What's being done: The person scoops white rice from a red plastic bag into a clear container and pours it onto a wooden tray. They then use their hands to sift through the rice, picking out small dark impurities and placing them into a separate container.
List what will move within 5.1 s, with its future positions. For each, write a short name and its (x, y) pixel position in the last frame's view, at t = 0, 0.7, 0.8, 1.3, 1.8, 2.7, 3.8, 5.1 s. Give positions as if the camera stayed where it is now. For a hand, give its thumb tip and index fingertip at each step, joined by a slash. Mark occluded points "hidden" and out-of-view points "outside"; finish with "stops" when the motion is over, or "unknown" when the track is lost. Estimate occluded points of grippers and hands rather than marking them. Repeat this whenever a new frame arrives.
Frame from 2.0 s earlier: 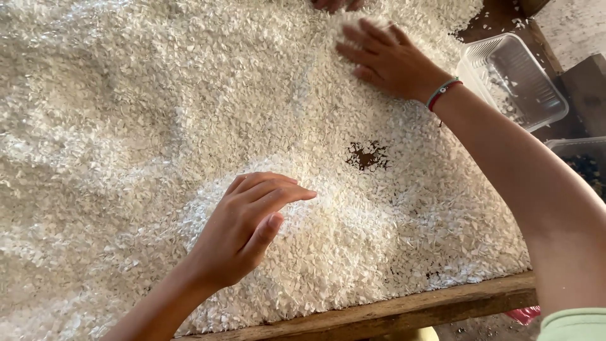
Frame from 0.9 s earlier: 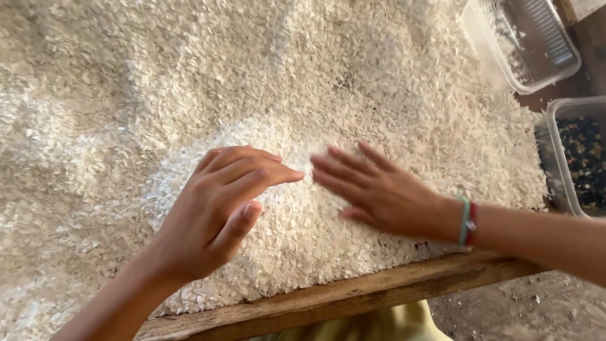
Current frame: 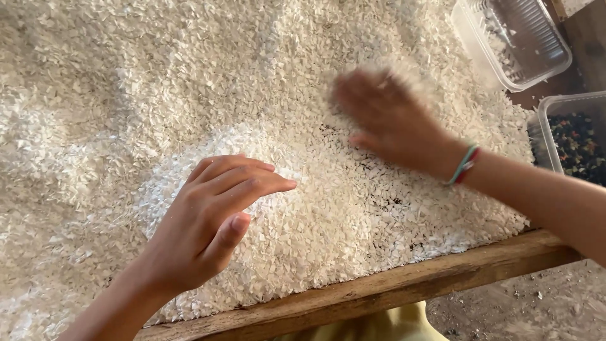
pile of white rice: (265, 137) (266, 133) (265, 134) (275, 134) (267, 138) (300, 138) (310, 147) (272, 158)
left hand: (243, 219)/(293, 192) (250, 219)/(295, 191) (247, 219)/(294, 191) (226, 190)/(276, 169) (233, 213)/(282, 181) (352, 242)/(380, 211) (403, 128)/(400, 79) (187, 138)/(205, 108)
right hand: (363, 125)/(339, 100) (339, 163)/(323, 113) (371, 110)/(343, 66) (511, 36)/(467, 48) (329, 159)/(309, 115) (415, 134)/(392, 131) (574, 39)/(524, 65) (369, 258)/(334, 287)

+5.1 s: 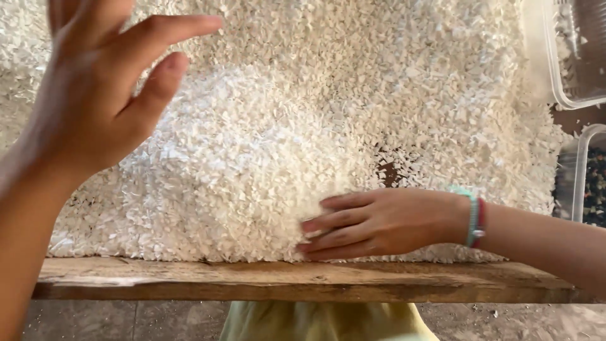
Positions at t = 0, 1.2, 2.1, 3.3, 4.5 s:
pile of white rice: (275, 104) (258, 84) (243, 73) (264, 70) (264, 70)
left hand: (179, 50)/(209, 21) (69, 34)/(156, 4) (62, 45)/(153, 9) outside outside
right hand: (351, 239)/(307, 258) (330, 149)/(303, 84) (320, 110)/(318, 27) (367, 91)/(370, 69) (381, 79)/(380, 72)

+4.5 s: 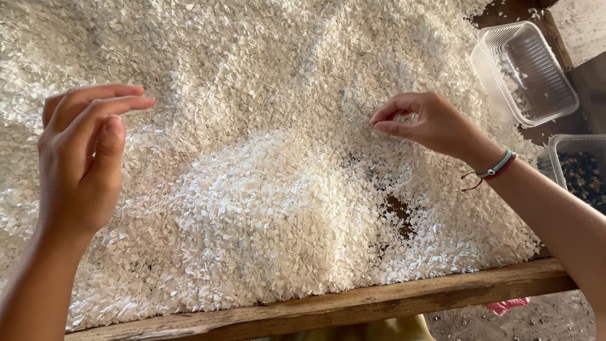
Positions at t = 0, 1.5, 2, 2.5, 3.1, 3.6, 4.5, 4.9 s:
pile of white rice: (275, 142) (275, 142) (275, 142) (244, 137) (242, 134) (237, 124) (229, 89) (239, 126)
small dark impurity: (371, 125) outside hidden hidden hidden hidden hidden hidden
left hand: (119, 119)/(145, 104) (126, 149)/(164, 136) (114, 133)/(161, 123) (108, 137)/(148, 116) (120, 134)/(151, 118) (121, 131)/(147, 116) (133, 138)/(157, 122) (139, 138)/(166, 119)
right hand: (381, 132)/(378, 127) outside (382, 166)/(358, 145) (300, 127)/(277, 88) (270, 143)/(243, 112) (266, 114)/(248, 77) (243, 150)/(212, 136) (293, 101)/(273, 70)

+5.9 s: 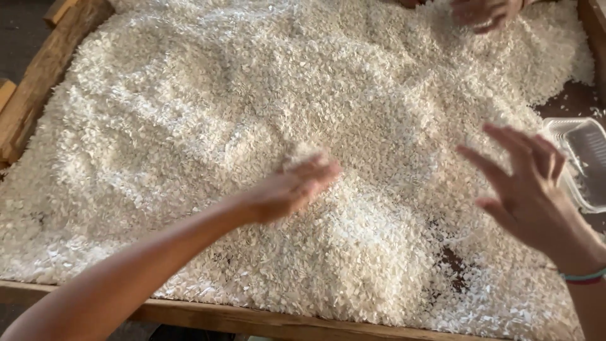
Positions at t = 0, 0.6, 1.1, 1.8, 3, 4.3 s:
pile of white rice: (308, 142) (302, 142) (275, 133) (300, 154) (239, 128) (239, 128)
left hand: (331, 171)/(338, 163) (272, 166)/(295, 158) (304, 185)/(327, 164) (306, 129)/(299, 97) (178, 151)/(226, 170) (180, 154)/(223, 171)
right hand: (475, 204)/(463, 151) (454, 221)/(443, 172) (464, 195)/(457, 150) (473, 194)/(465, 153) (241, 246)/(221, 184) (251, 198)/(222, 133)

